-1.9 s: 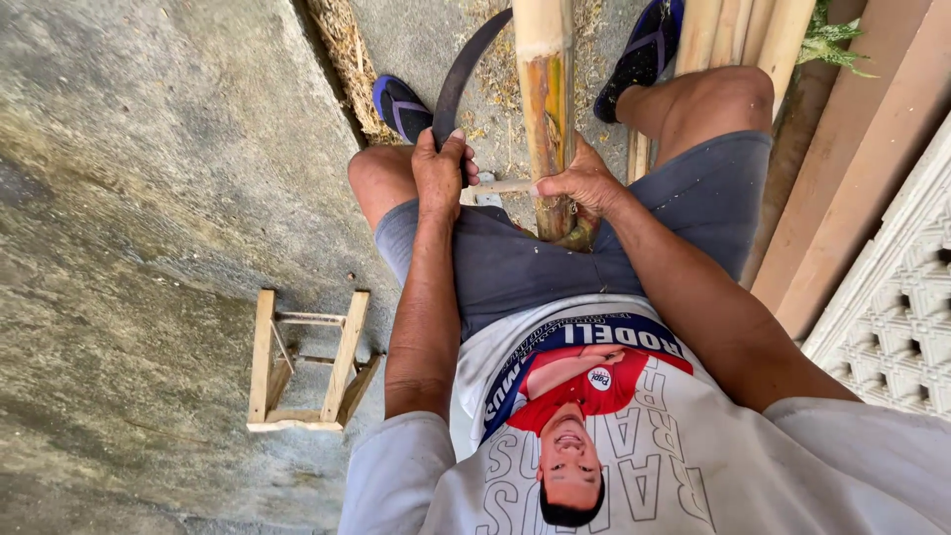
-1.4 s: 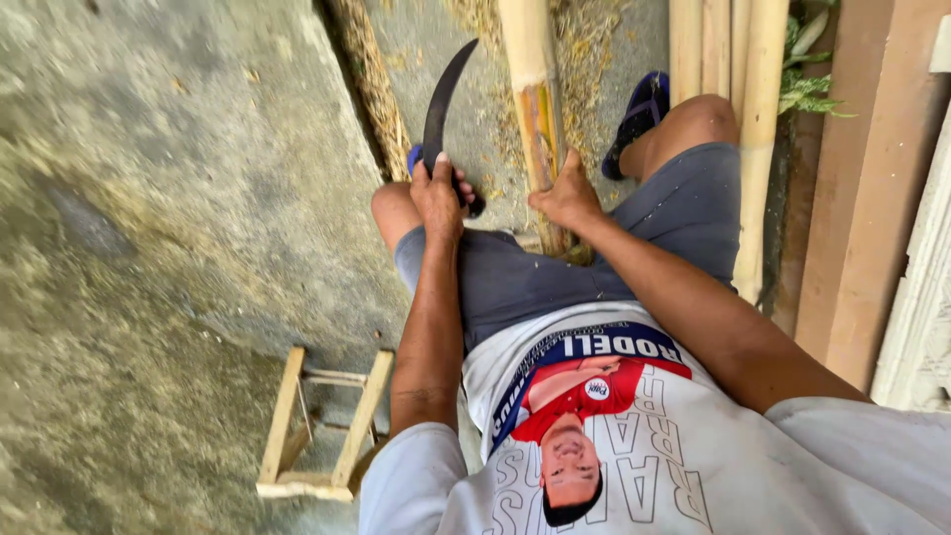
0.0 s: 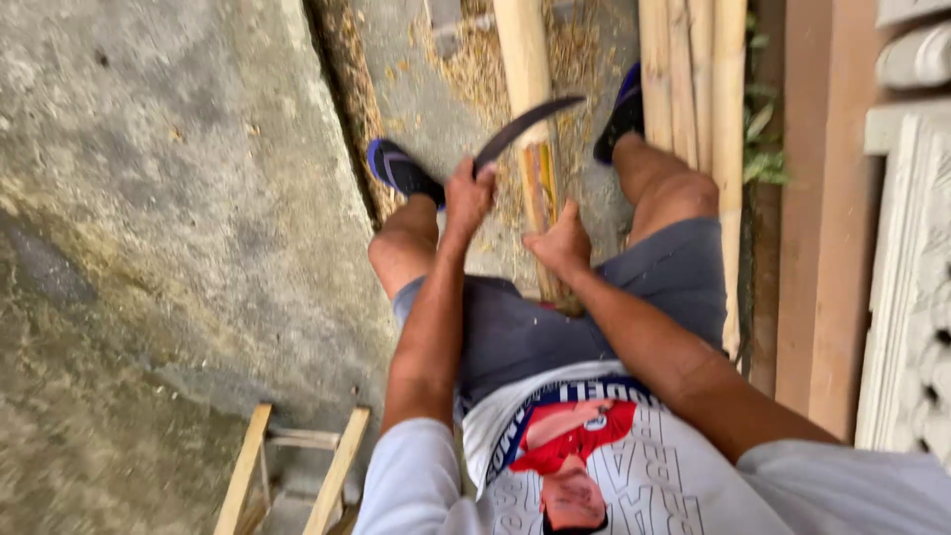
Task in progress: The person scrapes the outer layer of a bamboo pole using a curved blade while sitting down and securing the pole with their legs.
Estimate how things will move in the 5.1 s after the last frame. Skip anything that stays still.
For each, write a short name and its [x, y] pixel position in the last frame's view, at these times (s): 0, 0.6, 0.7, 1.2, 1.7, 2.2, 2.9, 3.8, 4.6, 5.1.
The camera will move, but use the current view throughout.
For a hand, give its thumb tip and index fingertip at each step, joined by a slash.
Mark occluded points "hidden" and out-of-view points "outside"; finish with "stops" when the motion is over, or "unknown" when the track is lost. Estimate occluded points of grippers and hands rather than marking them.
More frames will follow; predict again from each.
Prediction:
curved dark blade: [513, 129] [539, 136] [533, 131] [539, 134] [545, 140] [544, 138] [554, 160] [554, 138] [528, 108] [510, 123]
partly scraped bamboo pole: [532, 126] [533, 126] [531, 121] [534, 149] [529, 135] [526, 131] [529, 146] [539, 134] [539, 158] [536, 157]
left hand: [491, 160]/[487, 165] [498, 145]/[492, 151] [502, 150]/[495, 156] [512, 159]/[504, 161] [513, 146]/[503, 150] [513, 154]/[505, 154] [521, 160]/[513, 162] [526, 158]/[515, 160] [502, 141]/[500, 147] [501, 158]/[503, 173]
right hand: [527, 230]/[571, 185] [526, 238]/[563, 201] [527, 236]/[562, 199] [526, 242]/[562, 206] [524, 246]/[560, 205] [524, 244]/[558, 206] [524, 246]/[563, 205] [529, 242]/[564, 207] [529, 248]/[567, 209] [527, 250]/[563, 213]

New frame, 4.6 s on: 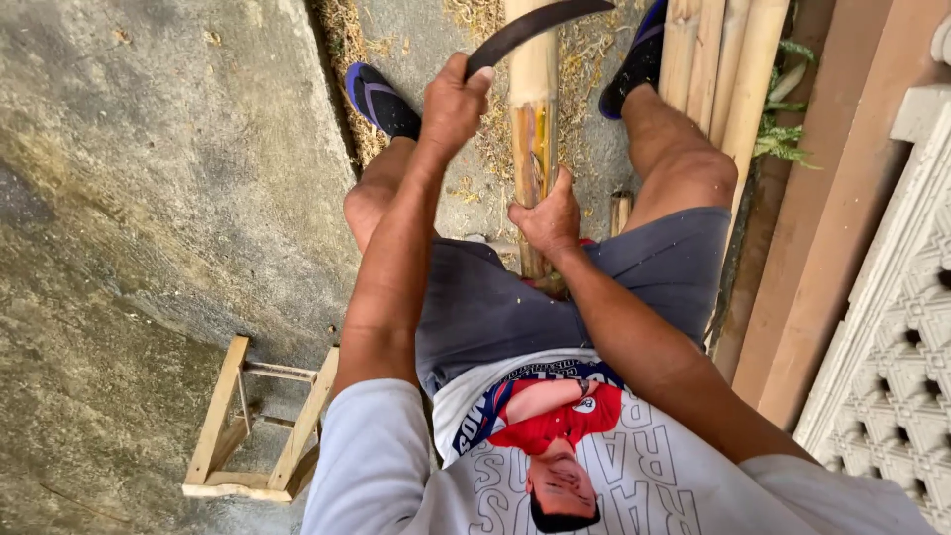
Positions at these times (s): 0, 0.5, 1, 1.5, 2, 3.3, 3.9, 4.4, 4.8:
curved dark blade: [523, 27] [500, 45] [523, 53] [523, 59] [508, 56] [509, 61] [545, 94] [564, 125] [552, 89]
left hand: [488, 70]/[486, 77] [487, 91]/[488, 109] [492, 93]/[492, 113] [492, 99]/[492, 118] [483, 89]/[484, 108] [489, 105]/[490, 121] [507, 97]/[494, 112] [528, 127]/[518, 135] [518, 99]/[498, 108]

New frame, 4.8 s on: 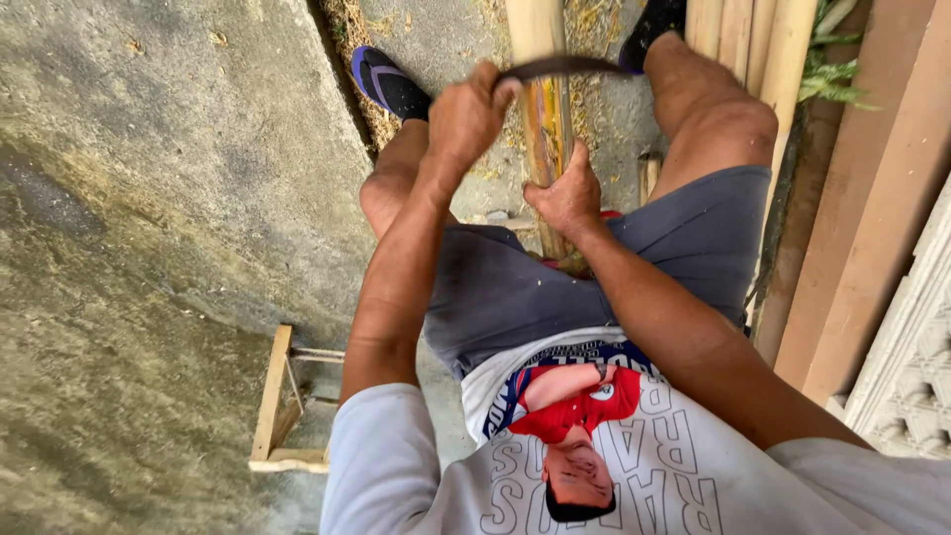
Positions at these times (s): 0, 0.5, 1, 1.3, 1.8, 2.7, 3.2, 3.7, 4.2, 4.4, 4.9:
curved dark blade: [553, 64] [572, 121] [528, 106] [523, 121] [522, 124] [529, 166] [517, 73] [516, 56] [522, 76] [534, 154] [519, 130]
left hand: [517, 79]/[497, 91] [536, 134]/[520, 128] [501, 130]/[491, 138] [499, 142]/[489, 151] [497, 149]/[486, 155] [506, 181]/[500, 188] [483, 114]/[467, 121] [483, 102]/[464, 110] [492, 111]/[473, 118] [507, 169]/[486, 171] [493, 150]/[475, 152]
right hand: [528, 182]/[576, 133] [528, 185]/[580, 134] [566, 101]/[569, 90] [561, 112]/[575, 115] [567, 121]/[577, 121] [572, 164]/[586, 164] [561, 72]/[571, 64] [559, 57]/[572, 59] [575, 69]/[583, 67] [579, 145]/[591, 145] [568, 117]/[581, 109]

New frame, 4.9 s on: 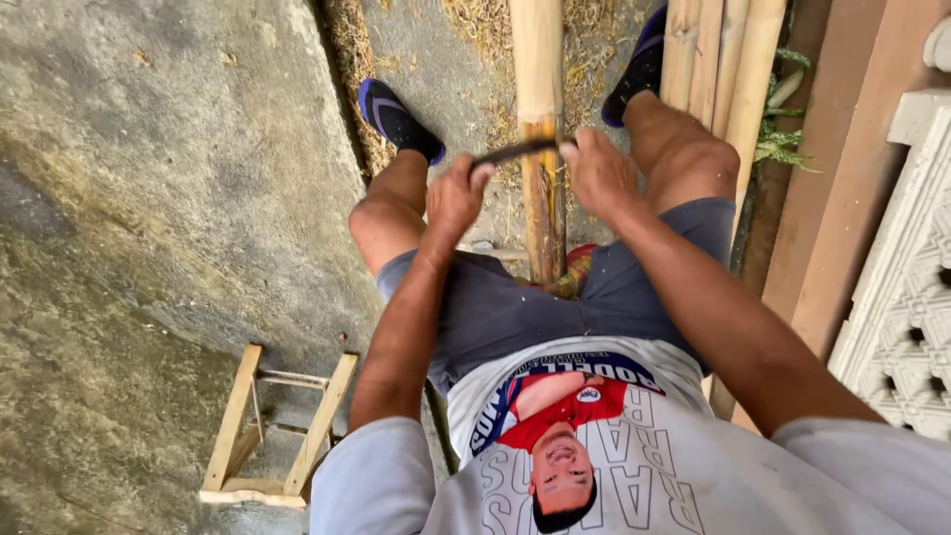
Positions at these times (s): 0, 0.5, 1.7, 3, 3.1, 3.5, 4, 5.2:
curved dark blade: [519, 149] [513, 104] [522, 104] [521, 95] [523, 82] [520, 90] [520, 161] [516, 100]
left hand: [494, 164]/[476, 167] [488, 140]/[472, 145] [494, 128]/[484, 135] [491, 113]/[472, 121] [492, 103]/[474, 110] [489, 110]/[472, 121] [495, 173]/[479, 174] [491, 136]/[481, 148]
right hand: [563, 139]/[574, 134] [573, 103]/[583, 106] [574, 94]/[581, 97] [575, 93]/[579, 89] [580, 79]/[578, 81] [572, 86]/[578, 88] [571, 164]/[577, 164] [568, 100]/[578, 77]

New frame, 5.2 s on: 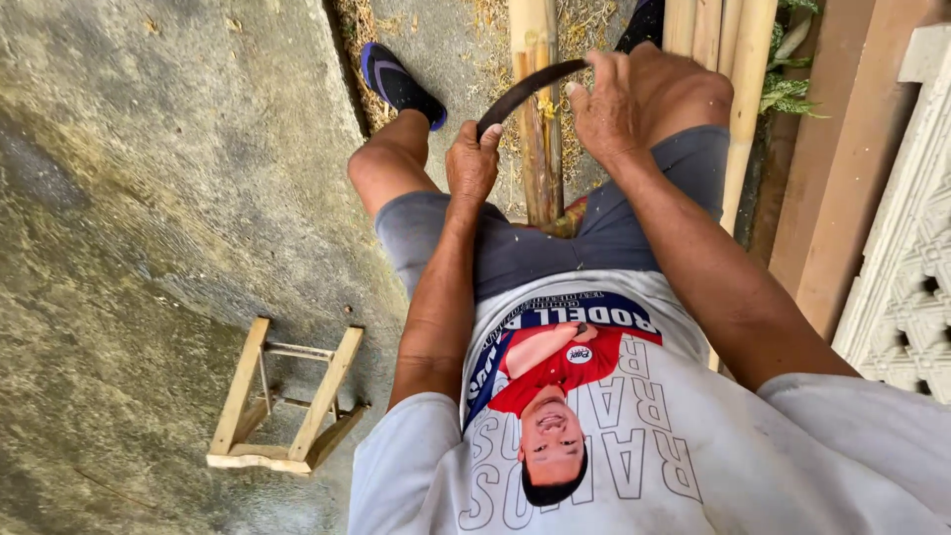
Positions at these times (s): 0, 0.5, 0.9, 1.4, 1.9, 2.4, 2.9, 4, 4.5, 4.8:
curved dark blade: [523, 89] [490, 79] [492, 82] [497, 87] [499, 88] [498, 89] [504, 103] [469, 102] [528, 91] [520, 109]
thin bamboo strip: hidden hidden [545, 179] [550, 193] [563, 217] [543, 203] [564, 221] hidden hidden hidden
left hand: [498, 125]/[489, 137] [476, 125]/[476, 138] [478, 126]/[479, 135] [483, 126]/[484, 134] [484, 126]/[486, 134] [483, 130]/[486, 136] [488, 137]/[489, 143] [456, 146]/[457, 150] [504, 123]/[494, 132] [497, 129]/[488, 141]
right hand: [573, 89]/[583, 67] [549, 110]/[554, 110] [547, 201]/[555, 198] [569, 216]/[565, 223] [593, 241]/[587, 234] [575, 152]/[563, 165] [572, 156]/[580, 171] [616, 103]/[612, 95] [579, 92]/[577, 79] [573, 101]/[573, 108]

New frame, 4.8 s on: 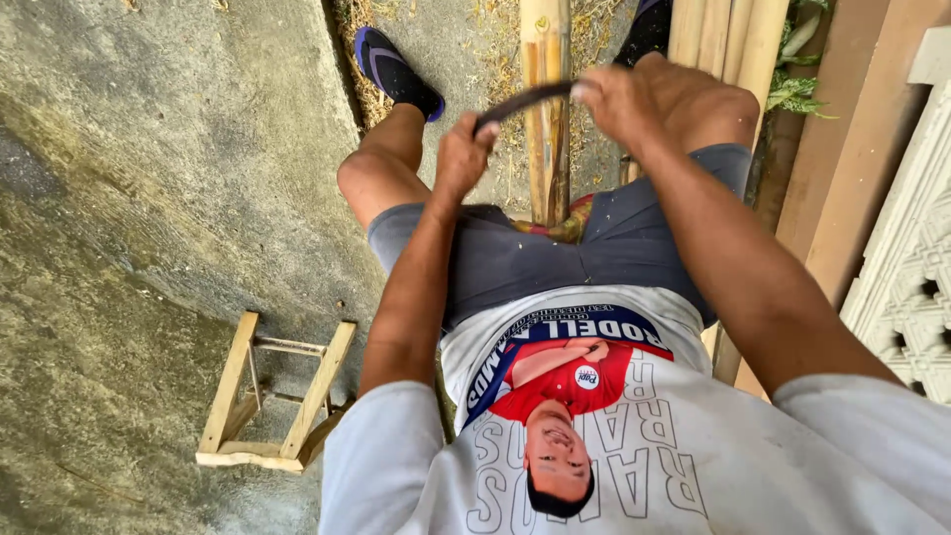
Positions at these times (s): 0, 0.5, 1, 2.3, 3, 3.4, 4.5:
curved dark blade: [523, 100] [530, 169] [538, 192] [536, 143] [534, 68] [527, 66] [534, 108]
left hand: [498, 122]/[488, 133] [505, 186]/[498, 193] [511, 207]/[507, 213] [504, 151]/[488, 154] [508, 95]/[498, 105] [500, 92]/[488, 109] [503, 139]/[486, 145]
right hand: [581, 91]/[581, 99] [587, 178]/[597, 182] [587, 205]/[591, 196] [582, 132]/[595, 139] [589, 65]/[597, 75] [586, 63]/[592, 72] [578, 107]/[584, 113]

